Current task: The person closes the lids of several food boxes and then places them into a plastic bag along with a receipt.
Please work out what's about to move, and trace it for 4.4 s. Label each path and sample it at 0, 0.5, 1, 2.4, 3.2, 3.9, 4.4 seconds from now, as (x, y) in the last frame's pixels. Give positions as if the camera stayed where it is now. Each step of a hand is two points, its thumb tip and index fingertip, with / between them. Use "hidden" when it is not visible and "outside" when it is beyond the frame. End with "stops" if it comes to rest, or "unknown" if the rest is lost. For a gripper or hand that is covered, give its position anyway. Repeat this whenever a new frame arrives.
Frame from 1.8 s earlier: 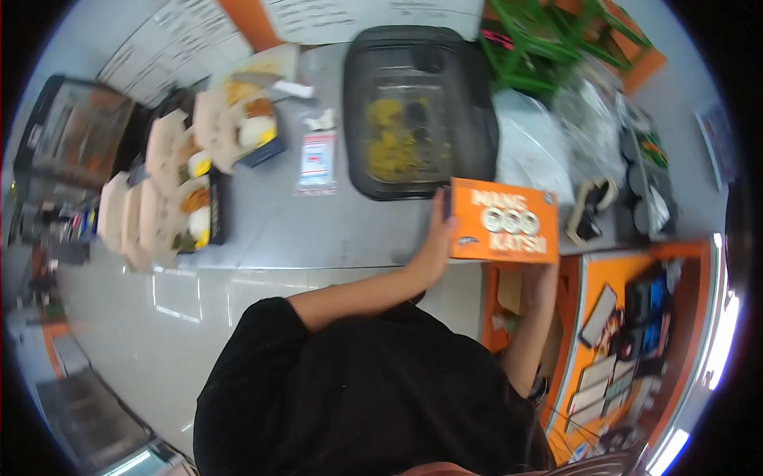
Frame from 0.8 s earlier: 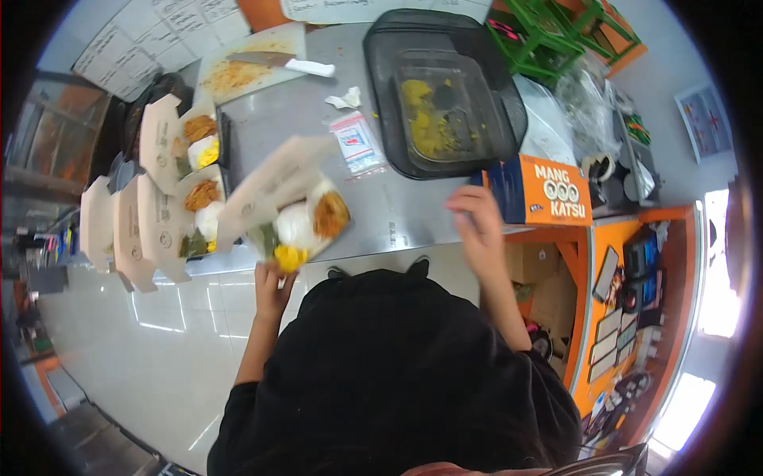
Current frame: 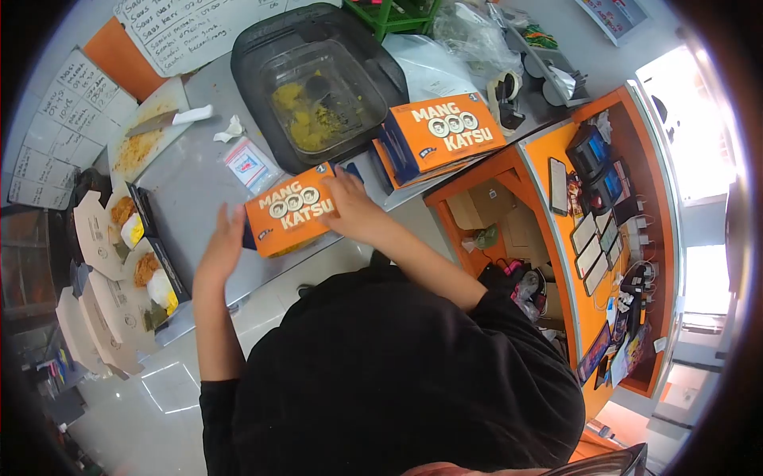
orange Mang Katsu food box: (292, 209) (298, 202) (297, 207) (290, 212) (287, 209) (308, 208) (309, 199)
left hand: (240, 211)/(223, 207) (269, 219)/(243, 208) (266, 212)/(243, 209) (288, 256)/(279, 214) (272, 243)/(282, 212) (307, 259)/(310, 241) (311, 246)/(319, 229)
right hand: (321, 218)/(328, 180) (320, 200)/(335, 169) (317, 196)/(333, 169) (331, 237)/(314, 201) (331, 225)/(307, 207) (495, 197)/(487, 202) (516, 106)/(519, 109)

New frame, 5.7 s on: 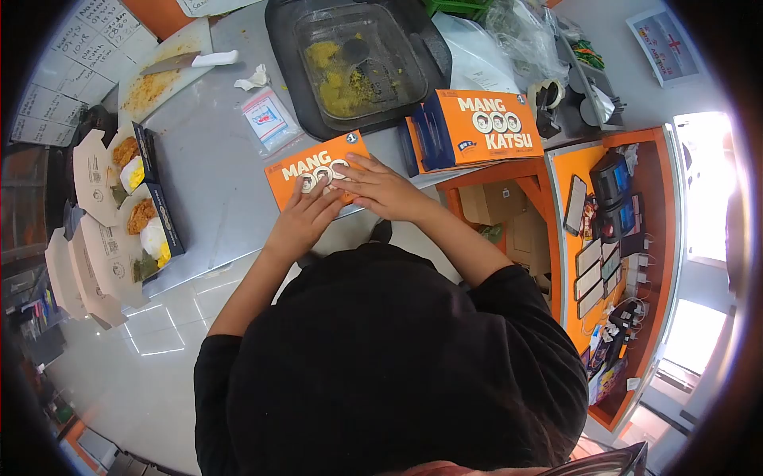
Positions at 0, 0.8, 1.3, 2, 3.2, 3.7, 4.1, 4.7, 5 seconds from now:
orange Mang Katsu food box: (320, 174) (326, 173) (329, 172) (322, 173) (323, 171) (367, 185) (341, 182) (350, 175) (353, 174)
crumpled clear plastic bag: (522, 38) (522, 38) (522, 38) (522, 38) (522, 38) (522, 38) (522, 38) (536, 31) (575, 55)
left hand: (328, 216)/(339, 200) (333, 211)/(347, 194) (336, 209)/(348, 192) (320, 212)/(329, 199) (316, 225)/(321, 183) (360, 258)/(346, 186) (299, 226)/(308, 172) (345, 209)/(330, 153) (349, 208)/(331, 154)
right hand: (352, 201)/(335, 183) (555, 111)/(549, 116) (547, 143)/(547, 138) (540, 176)/(543, 162) (345, 207)/(368, 200) (379, 222)/(393, 177) (533, 198)/(516, 193) (579, 51)/(579, 42) (614, 64)/(621, 60)

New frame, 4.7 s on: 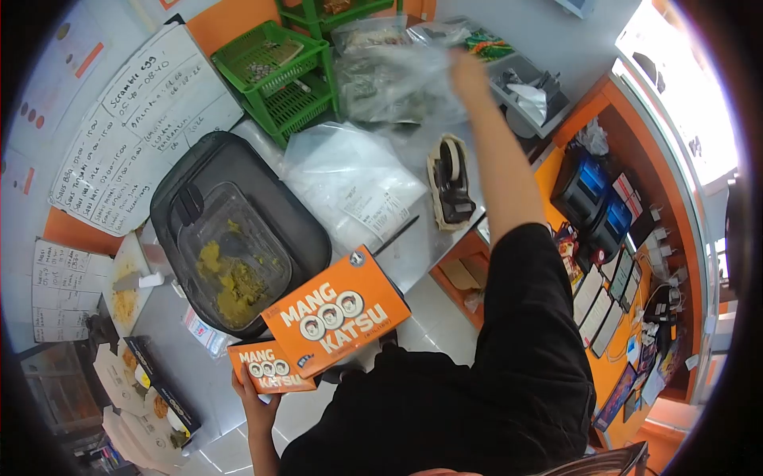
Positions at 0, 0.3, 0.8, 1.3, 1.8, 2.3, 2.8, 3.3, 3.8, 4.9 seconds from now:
orange Mang Katsu food box: (165, 415) (165, 415) (165, 415) (169, 424) (190, 413) (204, 422) (207, 381) (196, 408) (205, 388) (201, 378)
crumpled clear plastic bag: (397, 81) (423, 68) (173, 397) stops
left hand: (279, 392)/(241, 364) (280, 392)/(241, 364) (290, 389)/(242, 366) (193, 429)/(194, 437) (208, 437)/(203, 442) (210, 454)/(204, 441) (166, 417)/(162, 413) (145, 408)/(156, 397) (193, 410)/(172, 407) (182, 396)/(170, 381)
right hand: (456, 67)/(450, 54) (504, 49)/(511, 35) (467, 189)/(469, 189) (469, 209)/(475, 197) (224, 392)/(212, 373) (195, 405)/(195, 392) (205, 366)/(211, 362) (163, 388)/(162, 371) (213, 400)/(213, 377) (199, 388)/(198, 358)

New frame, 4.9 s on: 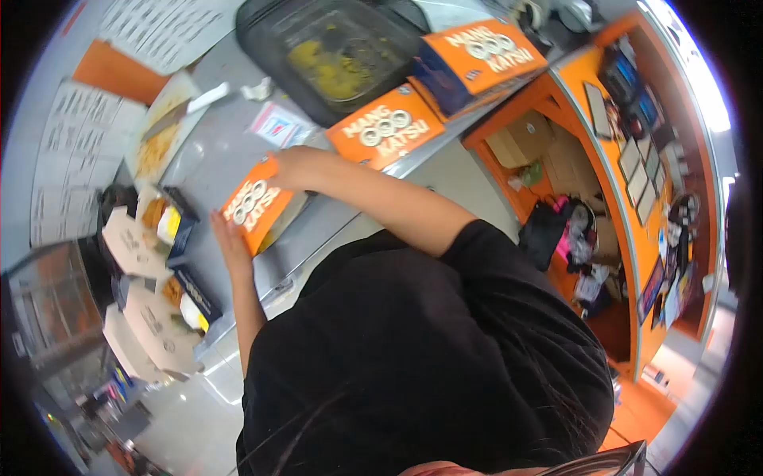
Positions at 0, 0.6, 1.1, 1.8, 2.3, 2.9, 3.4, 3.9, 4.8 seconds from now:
orange Mang Katsu food box: (258, 205) (251, 223) (245, 223) (257, 222) (258, 223) (271, 224) (281, 214) (284, 211) (260, 222)
left hand: (231, 222)/(214, 211) (272, 263)/(242, 222) (254, 246)/(240, 214) (221, 228)/(228, 207) (242, 241)/(237, 210) (285, 260)/(283, 245) (290, 255)/(289, 238) (292, 252)/(288, 232) (293, 244)/(285, 235)
right hand: (270, 187)/(273, 153) (297, 237)/(260, 211) (283, 217)/(258, 209) (247, 193)/(240, 190) (273, 209)/(256, 203) (391, 175)/(373, 174) (545, 36)/(547, 41) (556, 46)/(550, 47) (445, 129)/(439, 106)

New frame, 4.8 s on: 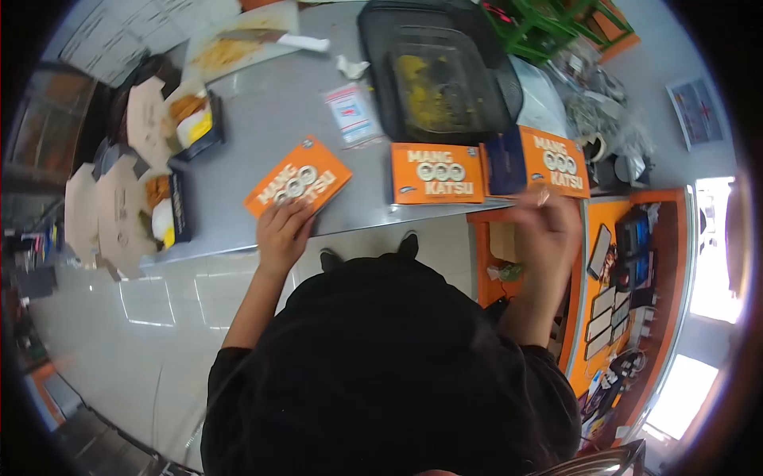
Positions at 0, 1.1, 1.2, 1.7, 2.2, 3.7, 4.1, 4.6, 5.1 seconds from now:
orange Mang Katsu food box: (298, 183) (299, 184) (299, 182) (431, 161) (449, 169) stops
orange Mang Katsu food box: (156, 212) (156, 212) (156, 212) (156, 212) (157, 213) (288, 193) (300, 193) (296, 186) (301, 188)
left hand: (309, 220)/(310, 208) (305, 227)/(306, 198) (304, 230)/(299, 192) (412, 197)/(416, 137) (175, 230)/(172, 256) (183, 137)/(209, 150) (272, 206)/(248, 183) (271, 192)/(240, 180) (269, 181)/(248, 157)
right hand: (512, 212)/(522, 195) (320, 211)/(340, 182) (323, 214)/(343, 182) (493, 232)/(523, 228) (471, 228)/(501, 215) (354, 129)/(349, 140) (332, 189)/(346, 159) (325, 178)/(353, 155) (328, 174)/(351, 155)

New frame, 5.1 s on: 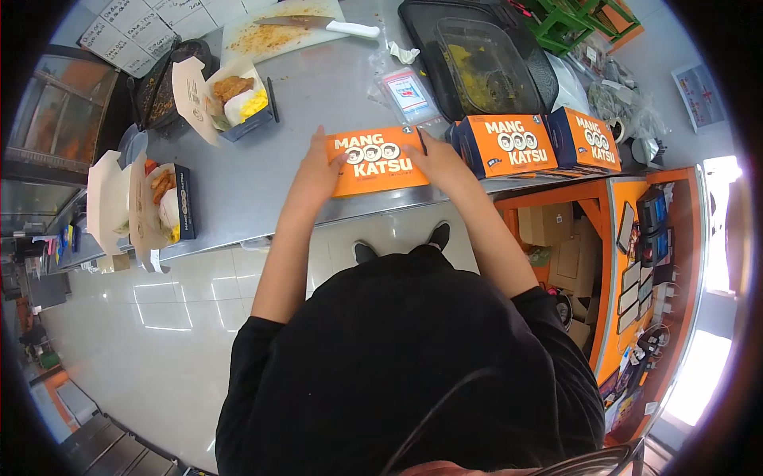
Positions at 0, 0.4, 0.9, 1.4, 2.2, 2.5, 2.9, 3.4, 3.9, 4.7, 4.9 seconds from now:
orange Mang Katsu food box: (376, 161) (370, 164) (373, 161) (373, 163) (385, 152) (383, 150) (374, 149) (365, 152) (349, 149) (356, 147) (373, 140)
left hand: (344, 152)/(316, 129) (360, 196)/(355, 150) (347, 190)/(367, 162) (356, 204)/(371, 187) (367, 195)/(375, 177) (373, 192)/(376, 173) (369, 188)/(366, 168) (385, 180)/(385, 165) (369, 189)/(362, 162) (370, 192)/(376, 160) (355, 189)/(337, 137)
right hand: (406, 145)/(421, 131) (405, 165)/(410, 131) (404, 189)/(390, 160) (404, 196)/(395, 165) (619, 150)/(613, 154) (624, 152)/(618, 154) (615, 165)/(615, 165) (612, 131)/(627, 115) (384, 169)/(384, 136) (385, 182)/(403, 152) (400, 198)/(405, 172)

